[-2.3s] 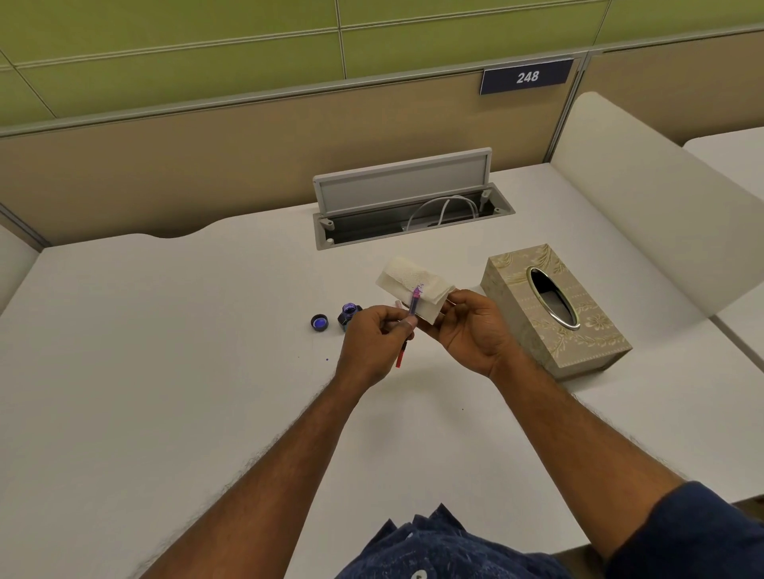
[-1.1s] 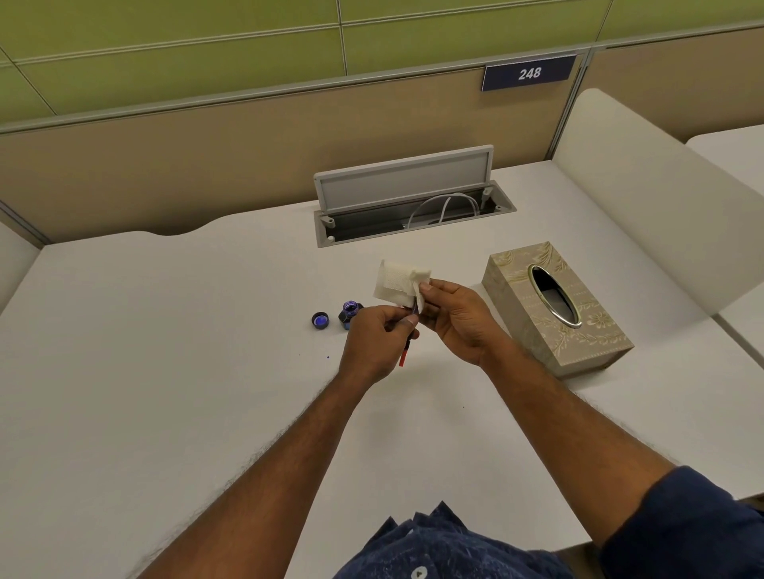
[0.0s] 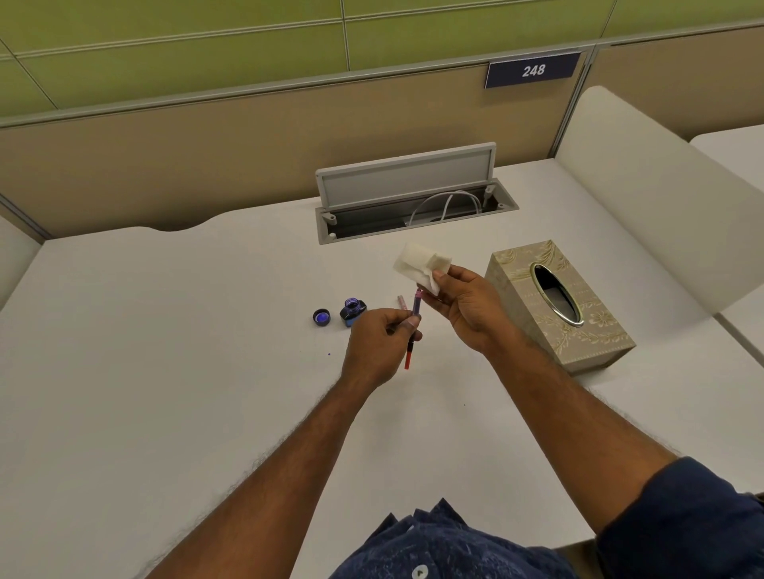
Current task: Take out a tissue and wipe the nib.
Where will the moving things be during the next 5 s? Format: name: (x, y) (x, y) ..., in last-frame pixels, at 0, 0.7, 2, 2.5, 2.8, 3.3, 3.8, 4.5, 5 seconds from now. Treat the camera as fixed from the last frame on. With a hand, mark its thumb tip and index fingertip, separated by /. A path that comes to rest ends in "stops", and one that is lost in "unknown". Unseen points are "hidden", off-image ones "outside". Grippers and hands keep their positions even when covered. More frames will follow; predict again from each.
white tissue: (421, 266) (433, 287) (416, 303) (434, 294) (440, 297) (419, 307) stops
left hand: (411, 314)/(414, 314) (412, 310)/(410, 310) (406, 317)/(407, 309) (409, 321)/(409, 321) (409, 315)/(402, 313) (406, 313)/(398, 313) (404, 312)/(408, 313) (399, 309)/(406, 310) (398, 305)/(407, 307)
right hand: (434, 276)/(431, 268) (451, 276)/(433, 272) (419, 290)/(413, 279) (439, 277)/(436, 264) (439, 276)/(436, 263) (423, 301)/(417, 292) (421, 289)/(418, 282) stops

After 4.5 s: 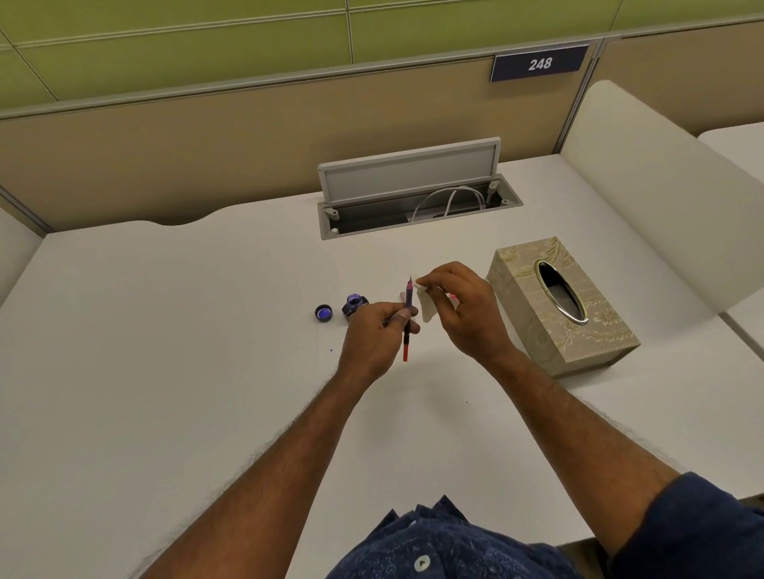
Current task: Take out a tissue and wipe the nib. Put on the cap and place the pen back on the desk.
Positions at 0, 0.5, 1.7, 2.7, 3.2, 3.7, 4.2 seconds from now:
fountain pen nib section with ink converter: (407, 318) (407, 314) (386, 319) (382, 307) (371, 289) (367, 270) (372, 274)
pale pink patterned pen barrel: (403, 300) (403, 300) (403, 300) (393, 289) (371, 268) (373, 297) (373, 292)
white tissue: (426, 302) (427, 301) (441, 346) (448, 333) stops
left hand: (402, 305)/(409, 307) (401, 302)/(410, 303) (382, 308)/(387, 309) (380, 299)/(378, 302) (371, 281)/(370, 283) (362, 261)/(362, 263) (371, 268)/(369, 271)
right hand: (427, 287)/(424, 281) (427, 287)/(425, 281) (456, 336)/(453, 324) (406, 313)/(422, 312) (392, 306)/(397, 305) (390, 331)/(389, 324) (385, 321)/(390, 315)

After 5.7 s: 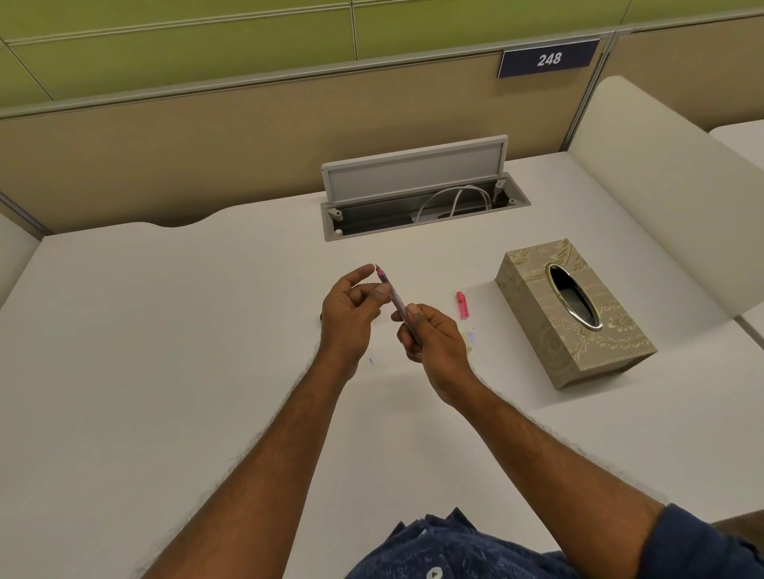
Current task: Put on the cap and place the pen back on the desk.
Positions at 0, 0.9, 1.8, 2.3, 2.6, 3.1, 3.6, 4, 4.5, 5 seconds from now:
fountain pen nib section with ink converter: (388, 286) (390, 282) (395, 284) (393, 283) (392, 285) (391, 290) (401, 298) (411, 309) stops
pale pink patterned pen barrel: (401, 310) (401, 303) (404, 306) (402, 304) (400, 307) (399, 311) (412, 332) (417, 322) (415, 320) (417, 330)
left hand: (383, 284)/(374, 268) (385, 286)/(397, 286) (388, 289)/(395, 290) (391, 286)/(395, 288) (392, 288)/(395, 287) (389, 295)/(397, 293) (384, 297)/(384, 291) (372, 296)/(371, 289) (365, 297)/(365, 289) (364, 296)/(365, 288)
right hand: (414, 304)/(392, 319) (407, 303)/(397, 309) (400, 309)/(401, 310) (403, 306)/(397, 312) (403, 308)/(394, 315) (402, 313)/(393, 319) (404, 315)/(406, 321) (415, 318)/(418, 323) (413, 320)/(416, 325) (412, 312)/(421, 317)

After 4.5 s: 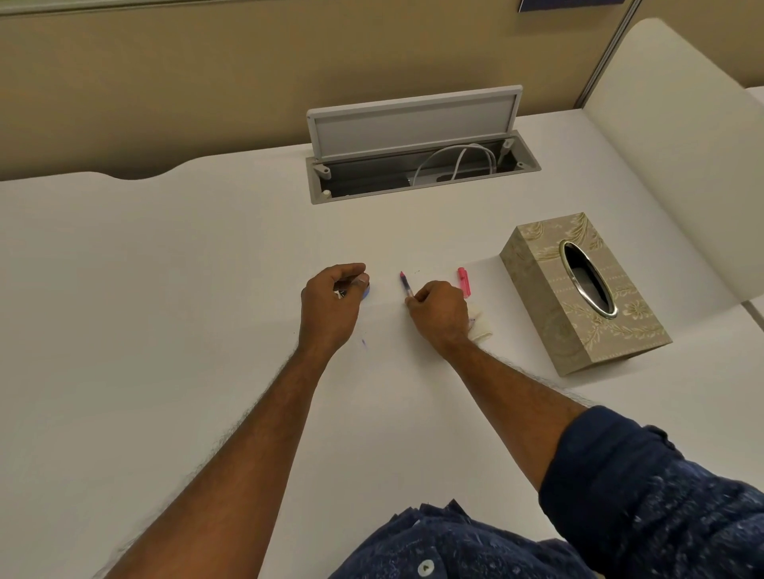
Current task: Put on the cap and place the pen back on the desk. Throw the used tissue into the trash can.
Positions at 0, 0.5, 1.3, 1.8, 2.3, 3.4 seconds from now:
white tissue: (479, 325) (479, 325) (500, 333) (541, 384) (681, 499) outside
left hand: (360, 276)/(360, 266) (359, 274)/(359, 264) (393, 304)/(393, 292) (489, 373)/(482, 348) (611, 456)/(601, 444) outside
right hand: (411, 298)/(414, 303) (410, 290)/(420, 295) (479, 330)/(492, 313) (502, 345)/(507, 339) (616, 452)/(608, 439) outside

